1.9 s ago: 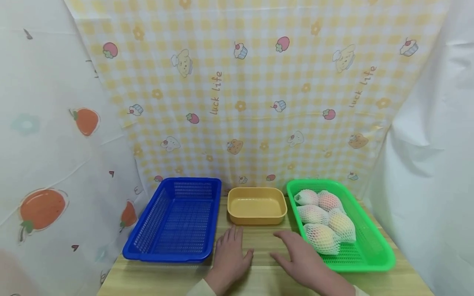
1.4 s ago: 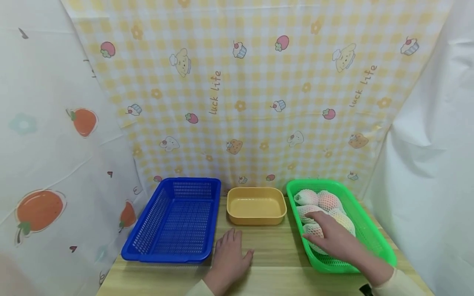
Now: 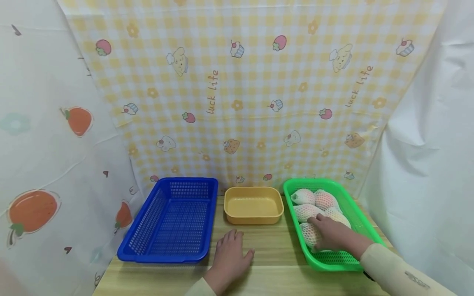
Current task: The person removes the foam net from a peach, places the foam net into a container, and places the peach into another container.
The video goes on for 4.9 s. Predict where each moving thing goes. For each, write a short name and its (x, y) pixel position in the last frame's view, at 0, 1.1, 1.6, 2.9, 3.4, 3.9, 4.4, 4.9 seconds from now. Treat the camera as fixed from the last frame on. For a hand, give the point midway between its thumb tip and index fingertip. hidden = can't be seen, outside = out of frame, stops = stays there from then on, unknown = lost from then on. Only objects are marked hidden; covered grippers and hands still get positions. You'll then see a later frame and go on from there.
pale yellow peach: (315, 236) (314, 235) (313, 232) (279, 235) (267, 238) (262, 255) stops
white foam net: (314, 236) (314, 235) (312, 232) (278, 236) (266, 238) (261, 255) stops
right hand: (308, 240) (310, 240) (313, 236) (275, 238) (263, 242) (258, 258) stops

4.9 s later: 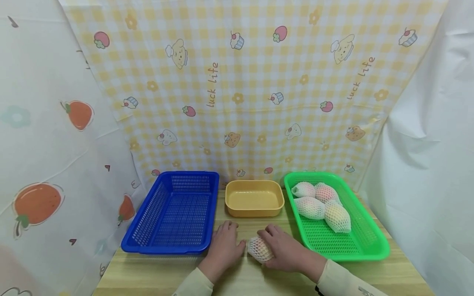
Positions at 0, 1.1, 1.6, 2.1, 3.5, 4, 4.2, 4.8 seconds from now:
pale yellow peach: (262, 249) (278, 252) (286, 255) (285, 256) (273, 230) (274, 228) (272, 228) (269, 228)
white foam net: (261, 249) (277, 252) (285, 255) (284, 257) (273, 230) (274, 228) (272, 228) (267, 228)
left hand: (238, 235) (238, 236) (238, 236) (240, 235) (245, 234) (250, 232) (252, 233) (251, 229)
right hand: (257, 251) (263, 249) (270, 247) (277, 258) (268, 230) (270, 227) (269, 227) (265, 229)

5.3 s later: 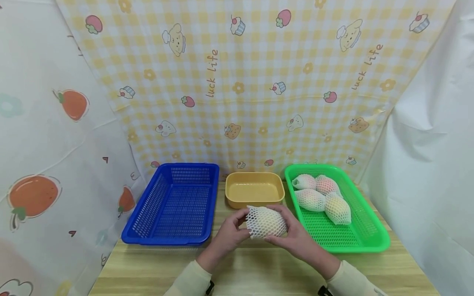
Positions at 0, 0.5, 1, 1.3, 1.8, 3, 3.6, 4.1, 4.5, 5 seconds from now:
pale yellow peach: (267, 223) (263, 224) (262, 224) (262, 224) (261, 225) (258, 227) (256, 227) (254, 225) stops
white foam net: (266, 223) (263, 224) (262, 224) (262, 224) (263, 225) (264, 226) (263, 227) (264, 226) (266, 223) (269, 211)
right hand: (263, 224) (259, 226) (258, 226) (257, 226) (261, 227) (267, 231) (267, 232) (269, 231) (271, 225) (275, 209)

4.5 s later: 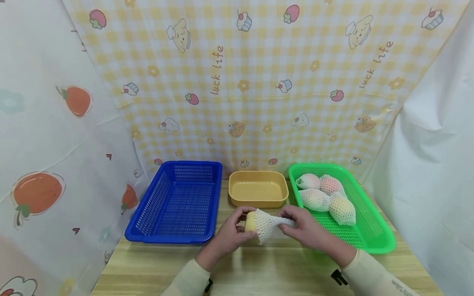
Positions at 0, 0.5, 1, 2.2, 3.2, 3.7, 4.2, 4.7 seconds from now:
white foam net: (270, 224) (273, 211) (279, 204) (271, 182) (260, 166) (255, 167) (253, 176) (256, 188)
right hand: (276, 226) (280, 210) (285, 200) (275, 179) (264, 164) (260, 164) (259, 174) (264, 189)

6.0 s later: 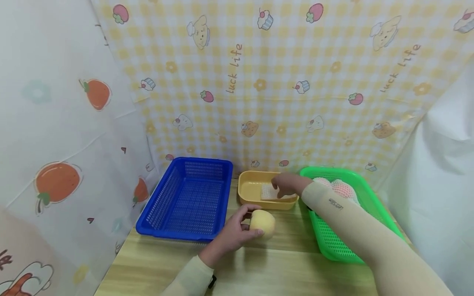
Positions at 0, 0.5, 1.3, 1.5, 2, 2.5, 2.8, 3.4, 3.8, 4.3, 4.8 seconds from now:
pale yellow peach: (262, 224) (264, 224) (263, 221) (263, 222) (264, 221) (264, 217) (261, 202) (234, 176) (218, 166) (217, 166) (219, 176)
left hand: (260, 221) (261, 220) (259, 217) (260, 218) (260, 217) (259, 213) (254, 200) (229, 172) (216, 162) (215, 163) (218, 174)
right hand: (275, 195) (275, 198) (281, 222) (279, 225) (276, 229) (275, 232) (276, 233) (277, 235) (277, 237) (276, 240) (278, 242)

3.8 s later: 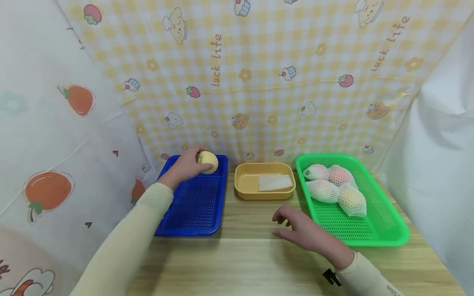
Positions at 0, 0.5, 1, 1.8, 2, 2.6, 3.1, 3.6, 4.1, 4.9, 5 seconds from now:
pale yellow peach: (207, 163) (207, 162) (213, 172) stops
left hand: (208, 159) (207, 159) (213, 170) (211, 170) (213, 171) (213, 171) (217, 157) (252, 199) (263, 232) (260, 236) (260, 236)
right hand: (271, 229) (271, 231) (273, 233) (274, 235) stops

